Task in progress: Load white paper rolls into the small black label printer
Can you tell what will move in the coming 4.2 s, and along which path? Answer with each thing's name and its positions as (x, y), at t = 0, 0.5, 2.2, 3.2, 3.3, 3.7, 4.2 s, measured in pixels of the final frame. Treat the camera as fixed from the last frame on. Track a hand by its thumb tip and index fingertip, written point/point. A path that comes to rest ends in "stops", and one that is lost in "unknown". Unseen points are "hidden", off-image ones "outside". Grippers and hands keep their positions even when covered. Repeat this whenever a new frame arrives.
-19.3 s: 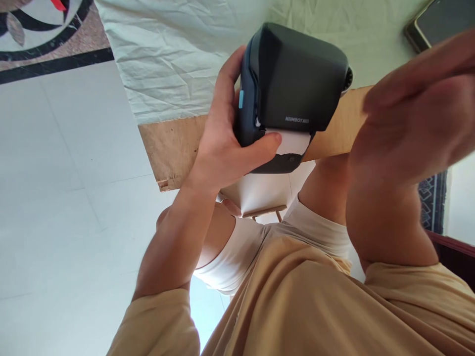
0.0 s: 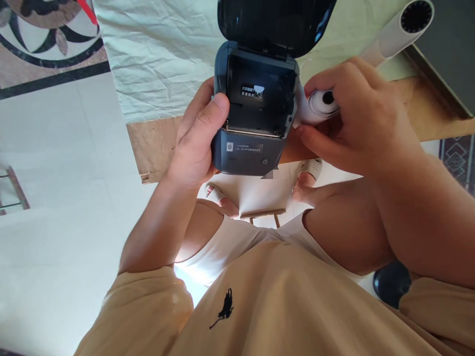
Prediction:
thick white paper roll with narrow core: (315, 105) (319, 106) (270, 97) (254, 119) (252, 118) (253, 151) (249, 147)
left hand: (213, 92)/(242, 84) (215, 96)/(243, 79) (218, 94)/(247, 89) (236, 151)/(219, 57) (234, 159)/(217, 61) (213, 123)/(231, 64) (203, 101)/(233, 62)
right hand: (307, 131)/(306, 98) (309, 127)/(309, 94) (288, 99)/(259, 82) (306, 88)/(309, 28) unknown

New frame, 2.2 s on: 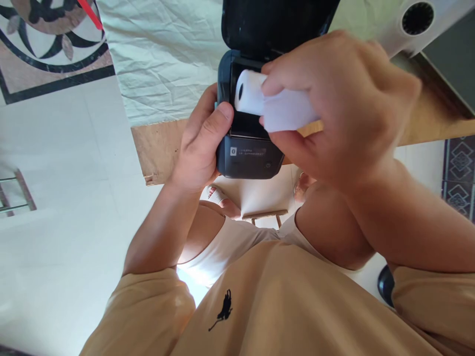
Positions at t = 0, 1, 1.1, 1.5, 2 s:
thick white paper roll with narrow core: (273, 101) (257, 121) (255, 121) (256, 154) (252, 150)
left hand: (222, 98)/(250, 93) (239, 154)/(223, 62) (237, 161)/(221, 66) (218, 128)/(235, 69) (207, 107)/(236, 67)
right hand: (291, 102)/(262, 87) (309, 93)/(311, 32) unknown

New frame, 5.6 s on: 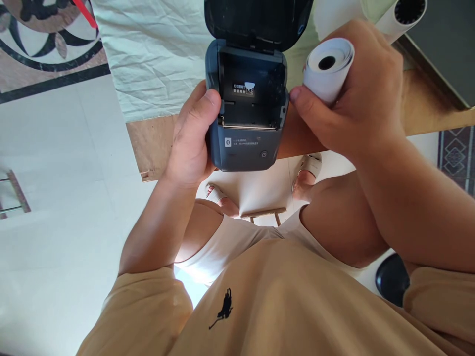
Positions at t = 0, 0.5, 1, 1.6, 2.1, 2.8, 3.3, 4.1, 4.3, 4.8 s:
thick white paper roll with narrow core: (327, 71) (307, 76) (307, 79) (307, 79) (307, 79) (307, 79) (307, 79) hidden hidden hidden
thin white paper roll with wide core: (397, 20) (397, 20) (366, 33) (371, 40) (364, 60) (365, 51) (371, 50) (297, 80) (267, 80) (245, 88)
left hand: (206, 85)/(234, 89) (214, 82)/(236, 95) (211, 81)/(234, 95) (206, 86)/(232, 89) (205, 84)/(236, 91) (183, 78)/(236, 87) (207, 82)/(238, 91) (199, 82)/(238, 87) (205, 81)/(237, 90) (217, 90)/(236, 94)
right hand: (292, 98)/(308, 70) (302, 110)/(300, 49) (346, 73)/outside (359, 77)/outside (344, 98)/outside (355, 80)/(356, 36) (370, 83)/outside (315, 102)/(298, 37) (292, 105)/(254, 48) (279, 95)/(242, 65)

